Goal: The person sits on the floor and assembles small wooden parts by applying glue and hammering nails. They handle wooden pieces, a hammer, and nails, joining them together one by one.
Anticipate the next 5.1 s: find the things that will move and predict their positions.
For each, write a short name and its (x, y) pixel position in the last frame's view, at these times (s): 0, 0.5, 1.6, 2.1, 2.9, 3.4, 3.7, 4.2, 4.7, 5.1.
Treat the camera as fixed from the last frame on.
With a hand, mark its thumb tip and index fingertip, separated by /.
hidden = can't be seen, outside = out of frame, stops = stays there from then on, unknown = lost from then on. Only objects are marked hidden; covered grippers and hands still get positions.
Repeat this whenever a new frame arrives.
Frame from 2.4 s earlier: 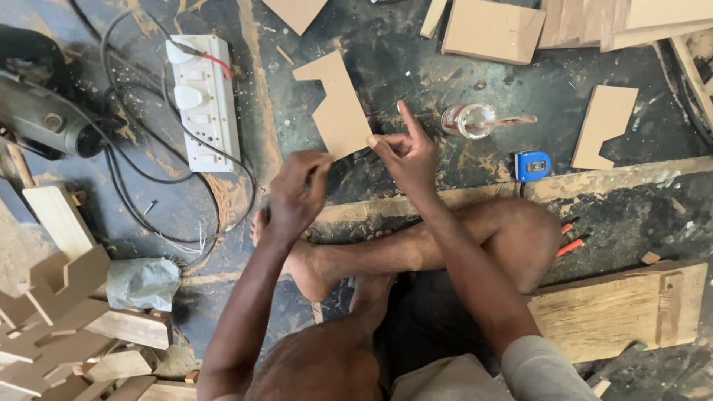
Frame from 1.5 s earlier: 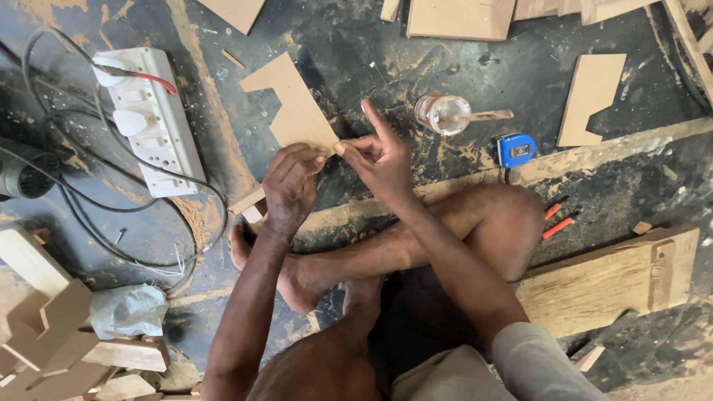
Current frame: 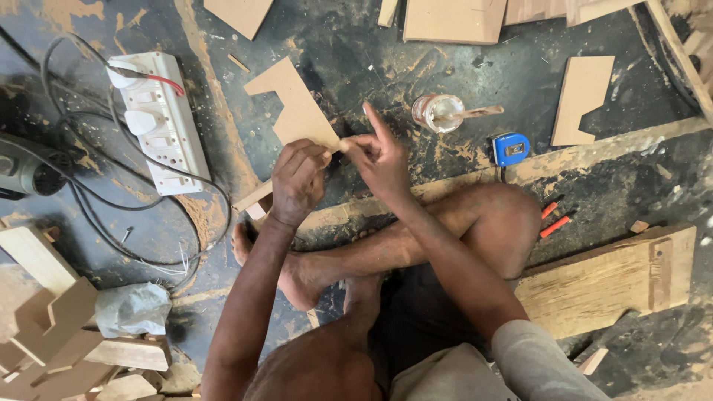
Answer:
notched wooden assembly: (299, 115) (305, 110) (312, 104) (311, 100) (307, 101) stops
wooden-handled hammer: hidden (372, 157) (390, 153) (376, 155) (368, 151) (355, 84) (360, 86) (355, 97) (349, 111) (368, 100)
left hand: (320, 159)/(324, 157) (329, 153)/(328, 154) (337, 144)/(330, 130) (337, 134)/(332, 126) (331, 144)/(327, 134) (335, 152)/(325, 129) (331, 160)/(318, 116) (329, 159)/(319, 127) stops
right hand: (347, 144)/(369, 104) (390, 189)/(402, 137) (400, 177)/(401, 152) (395, 179)/(395, 153) (394, 180)/(388, 151) (344, 130)/(373, 72) (343, 131)/(375, 77) (344, 136)/(374, 90) (346, 138)/(362, 95) (352, 134)/(380, 86)

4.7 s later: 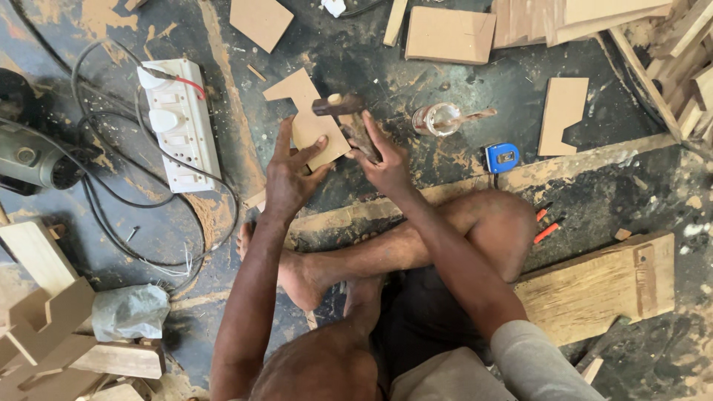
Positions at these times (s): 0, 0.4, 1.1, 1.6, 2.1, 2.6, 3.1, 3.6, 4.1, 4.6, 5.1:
wooden-handled hammer: (353, 125) (371, 115) (359, 109) (354, 119) (373, 108) (369, 104) (369, 101) (371, 111) (370, 156) (382, 152) (409, 155)
right hand: (349, 150)/(366, 109) (355, 146)/(382, 103) (349, 145)/(377, 100) (346, 152)/(368, 105) (356, 143)/(385, 98) (351, 143)/(384, 98) (353, 142)/(383, 96) (361, 153)/(387, 106) (389, 190)/(388, 156) (393, 187)/(398, 151) (400, 186)/(415, 155)

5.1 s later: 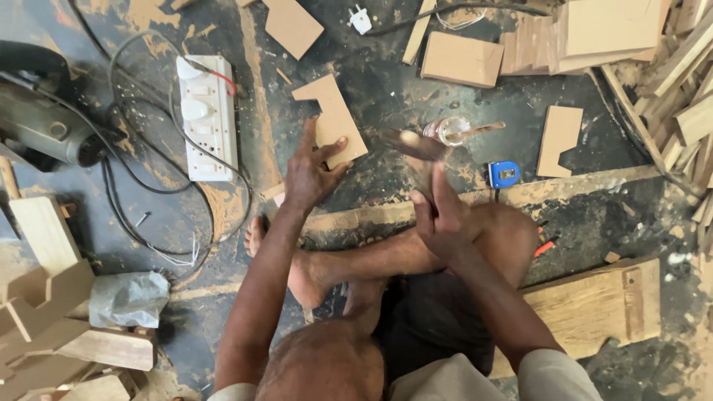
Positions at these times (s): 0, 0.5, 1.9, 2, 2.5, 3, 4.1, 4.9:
notched wooden assembly: (335, 121) (333, 119) (333, 120) (333, 119) (334, 120) (332, 120) (355, 188) (344, 153)
wooden-handled hammer: (421, 163) (377, 168) (430, 172) (374, 167) (386, 159) (379, 160) (421, 143) (397, 140)
left hand: (349, 166)/(343, 140) (349, 164)/(343, 141) (347, 166)/(342, 141) (346, 164)/(343, 137) (348, 163)/(342, 138) (346, 163)/(343, 136) (359, 193)/(346, 150) (350, 203)/(344, 157)
right hand: (410, 192)/(428, 162) (397, 190)/(397, 159) (410, 191)/(422, 169) (396, 188)/(385, 165) (394, 190)/(400, 158) (393, 191)/(395, 158) (395, 186)/(431, 136) (374, 185)/(415, 128)

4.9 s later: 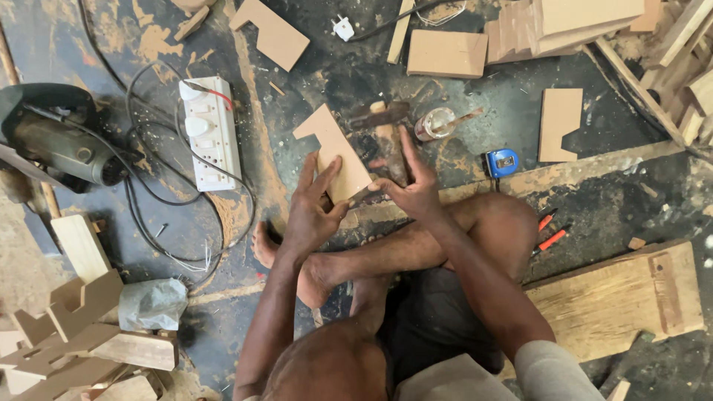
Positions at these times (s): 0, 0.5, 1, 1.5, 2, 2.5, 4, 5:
notched wooden assembly: (338, 156) (344, 154) (333, 130) (337, 129) (348, 123) (350, 123) (348, 128) (335, 137)
wooden-handled hammer: (388, 138) (395, 135) (373, 117) (380, 115) (386, 109) (388, 110) (385, 114) (373, 127)
left hand: (348, 204)/(338, 159) (350, 203)/(336, 154) (331, 176)/(324, 132) (306, 186)/(302, 179) (188, 277)/(183, 275) (190, 272)/(190, 273) (184, 237)/(176, 235) (329, 177)/(327, 167)
right hand: (370, 184)/(405, 125) (376, 176)/(407, 125) (362, 149)/(383, 110) (371, 145)/(393, 106) (377, 140)/(397, 101) (379, 140)/(399, 101) (377, 146)/(396, 108) (367, 158)/(385, 120)

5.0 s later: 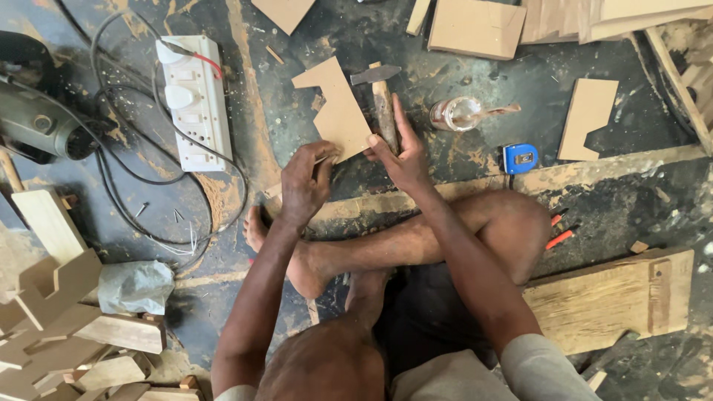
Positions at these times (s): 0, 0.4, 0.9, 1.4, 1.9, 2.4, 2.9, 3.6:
wooden-handled hammer: (382, 102) (381, 103) (384, 102) (384, 101) (394, 145) (399, 163) (384, 163) (392, 158)
small metal nail: (322, 159) (333, 158) (338, 158) (344, 155) (350, 153) stops
left hand: (331, 157)/(329, 148) (333, 157)/(329, 150) (334, 157)/(330, 150) (339, 157)/(331, 151) (345, 154)/(337, 148) (349, 153)/(341, 144) (350, 148)/(341, 143) (347, 144)/(339, 138)
right hand: (373, 138)/(396, 95) (372, 139)/(395, 97) (375, 138)/(397, 96) (375, 137)/(399, 95) (398, 177)/(408, 140) (406, 190)/(409, 158) (402, 192)/(398, 159) (408, 184)/(409, 152)

